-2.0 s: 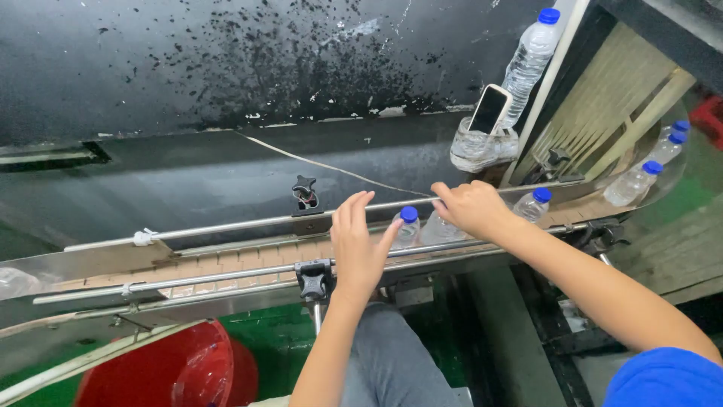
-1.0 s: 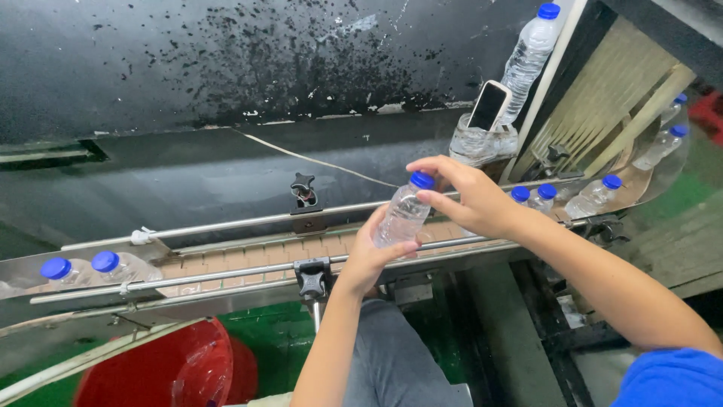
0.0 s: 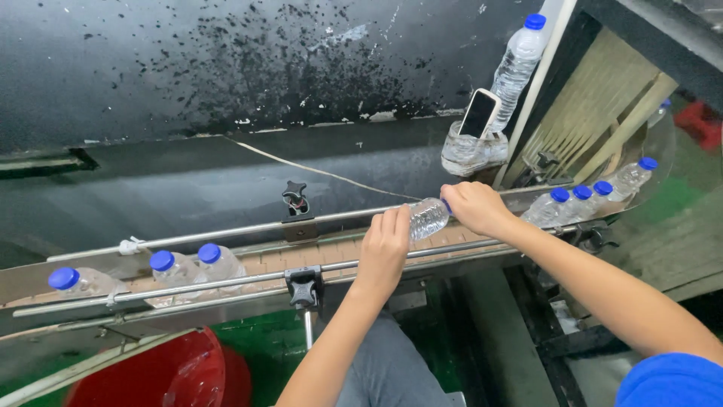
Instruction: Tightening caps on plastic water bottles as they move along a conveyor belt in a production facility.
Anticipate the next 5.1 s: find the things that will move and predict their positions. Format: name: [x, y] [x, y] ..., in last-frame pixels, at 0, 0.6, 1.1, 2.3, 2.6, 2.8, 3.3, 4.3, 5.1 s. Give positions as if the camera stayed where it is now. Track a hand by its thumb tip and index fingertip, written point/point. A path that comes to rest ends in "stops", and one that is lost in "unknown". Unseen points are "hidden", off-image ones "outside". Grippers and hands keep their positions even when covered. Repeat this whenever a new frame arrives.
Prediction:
clear water bottle with blue cap: [425, 218] [425, 235] [580, 207] stops
left hand: [398, 227]/[405, 209] [360, 243]/[343, 235] [282, 244]/[273, 233] [354, 258]/[328, 283] [352, 258]/[333, 280] [353, 257]/[332, 279] [352, 264]/[334, 275] stops
right hand: [447, 185]/[458, 214] [418, 212]/[436, 198] [415, 229]/[430, 247] [422, 234]/[431, 253] stops

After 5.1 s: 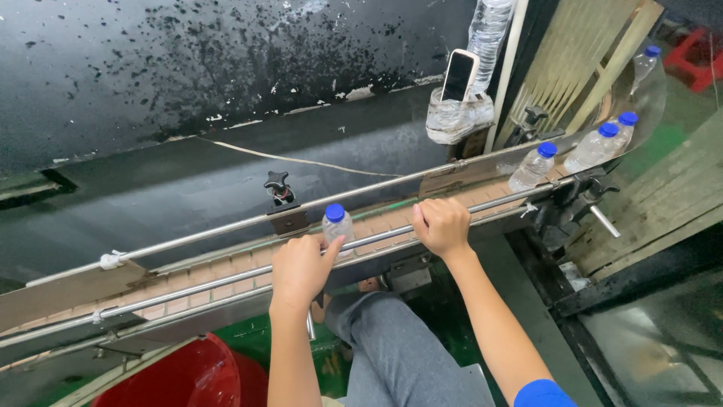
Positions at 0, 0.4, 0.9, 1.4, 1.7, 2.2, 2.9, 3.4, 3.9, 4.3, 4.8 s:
left hand: [343, 241]/[326, 255] [342, 242]/[325, 254] [342, 241]/[325, 253] [343, 241]/[326, 254] [342, 241]/[326, 254] [342, 240]/[326, 253] [341, 242]/[325, 255] [342, 241]/[320, 264] [335, 234]/[326, 239] [291, 246]/[279, 208] [302, 238]/[302, 224]

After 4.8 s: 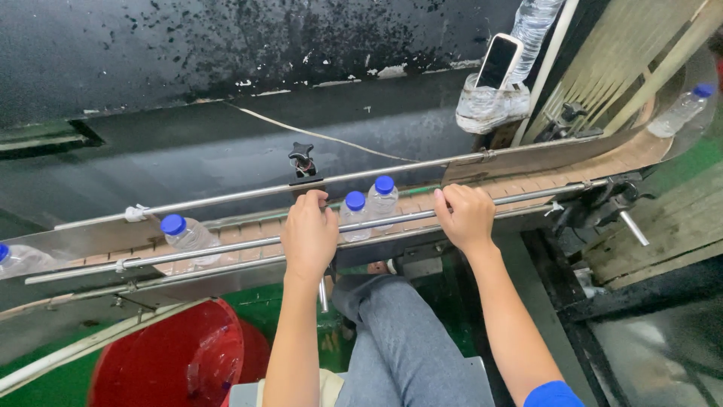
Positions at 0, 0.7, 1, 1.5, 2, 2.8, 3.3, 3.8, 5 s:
clear water bottle with blue cap: [191, 239] [191, 239] [191, 239] [336, 209] [324, 197] [368, 179] [458, 174] stops
left hand: [324, 214]/[325, 200] [331, 212]/[327, 203] [319, 212]/[320, 184] [323, 221]/[301, 184] [350, 214]/[327, 185] [353, 201]/[315, 165] [316, 220]/[306, 181] [317, 220]/[304, 184] [330, 216]/[328, 231]
right hand: [438, 189]/[446, 210] [398, 130]/[404, 113] [431, 118]/[430, 100] [349, 185]/[344, 167] [335, 192]/[327, 162] [390, 145]/[400, 148] [374, 187]/[372, 164] [412, 180]/[411, 153] [415, 199]/[423, 221]

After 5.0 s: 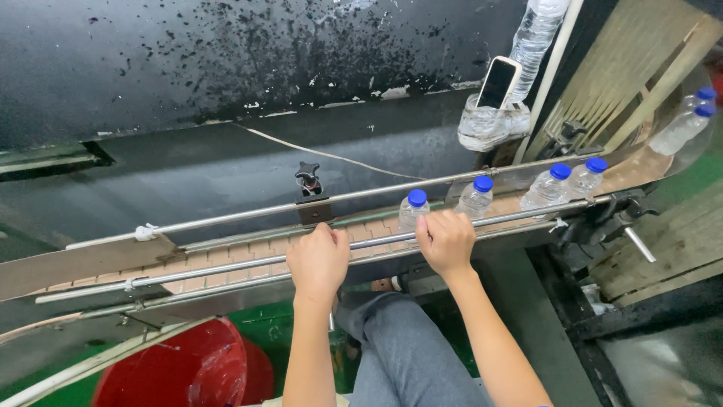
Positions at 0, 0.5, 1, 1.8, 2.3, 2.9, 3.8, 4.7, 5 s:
clear water bottle with blue cap: hidden hidden [43, 279] [43, 279] [43, 279] [43, 279] [395, 216] [445, 193] [460, 207]
clear water bottle with blue cap: hidden hidden hidden [75, 265] [75, 265] [75, 265] [75, 265] [322, 223] [359, 217]
left hand: [336, 234]/[333, 248] [336, 234]/[334, 250] [337, 234]/[336, 250] [336, 235]/[336, 250] [336, 234]/[336, 250] [303, 224]/[300, 207] [405, 218]/[384, 190] [391, 207]/[346, 182] [375, 225]/[347, 215]
right hand: [419, 216]/[428, 238] [418, 217]/[428, 238] [419, 217]/[429, 239] [419, 218]/[429, 239] [419, 217]/[429, 238] [419, 216]/[429, 238] [398, 204]/[395, 176] [443, 154]/[461, 167] [448, 183]/[470, 181]

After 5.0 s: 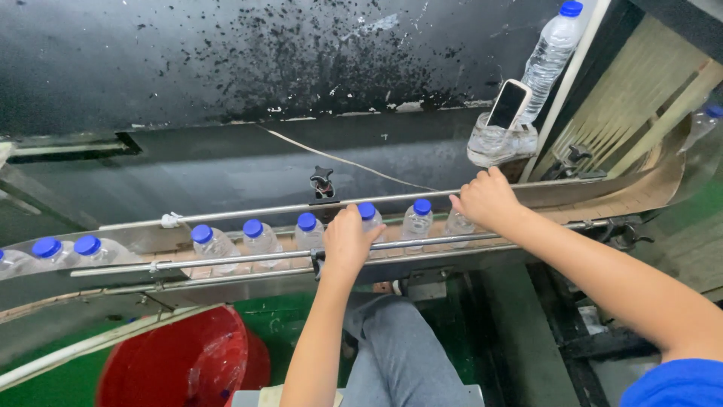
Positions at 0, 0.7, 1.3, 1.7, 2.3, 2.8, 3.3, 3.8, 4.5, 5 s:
clear water bottle with blue cap: [460, 222] [574, 198] [574, 198] [574, 198] [574, 198] [574, 198] [574, 198] [574, 198] [574, 198] hidden
clear water bottle with blue cap: [368, 225] [413, 234] [465, 222] [572, 195] stops
clear water bottle with blue cap: [310, 235] [310, 235] [310, 235] [437, 221] [362, 178] [364, 177] [431, 175] [610, 179] stops
clear water bottle with blue cap: [262, 243] [262, 243] [262, 243] [262, 243] [262, 243] [262, 243] [262, 243] [560, 207] [524, 239] [511, 273]
left hand: [382, 231]/[357, 219] [446, 242]/[425, 192] [399, 171]/[380, 143] [384, 156]/[378, 149] [405, 193]/[391, 162] [413, 205]/[413, 170] [425, 204]/[400, 138] [408, 181]/[401, 160] [539, 274]/[535, 242] [488, 299]/[494, 273]
right hand: [453, 197]/[474, 196] [416, 214]/[421, 208] [469, 196]/[470, 190] [448, 217]/[450, 202] [418, 150]/[421, 139] [431, 149]/[425, 140] [464, 137]/[476, 148] [535, 184]/[547, 180] [542, 248]/[526, 222] [511, 259]/[529, 284]

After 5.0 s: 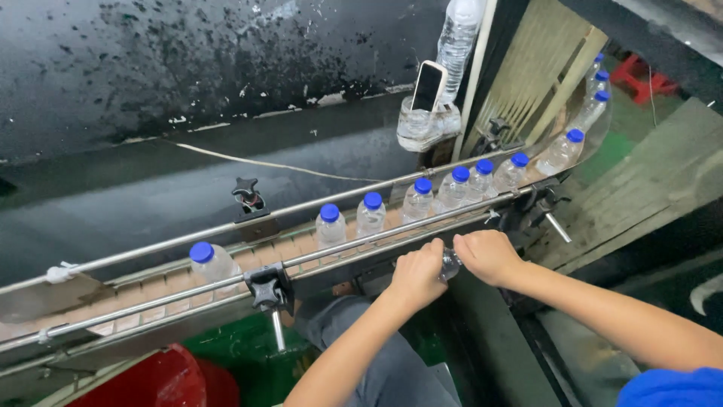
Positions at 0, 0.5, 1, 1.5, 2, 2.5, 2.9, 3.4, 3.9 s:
clear water bottle with blue cap: [448, 263] [346, 198] [450, 212] stops
clear water bottle with blue cap: [452, 190] [486, 182] [451, 209] [429, 224] [352, 209] [381, 226] stops
pair of clear water bottles with blue caps: [351, 223] [351, 223] [351, 223] [351, 223] [459, 177] [408, 208] [312, 315] [261, 248] [278, 253]
left hand: [437, 283]/[439, 257] [369, 205]/[349, 182] [473, 244]/[455, 188] [431, 248]/[421, 212] [368, 221]/[349, 197] [459, 235]/[428, 163] [401, 289]/[406, 229] [306, 236]/[271, 207] [296, 245]/[254, 209]
right hand: [452, 240]/[472, 260] [494, 173]/[489, 163] [458, 204]/[467, 178] [454, 191]/[457, 197] [465, 182]/[468, 162] [492, 173]/[492, 140] [412, 267]/[406, 229] [280, 210]/[302, 193] [289, 212]/[295, 200]

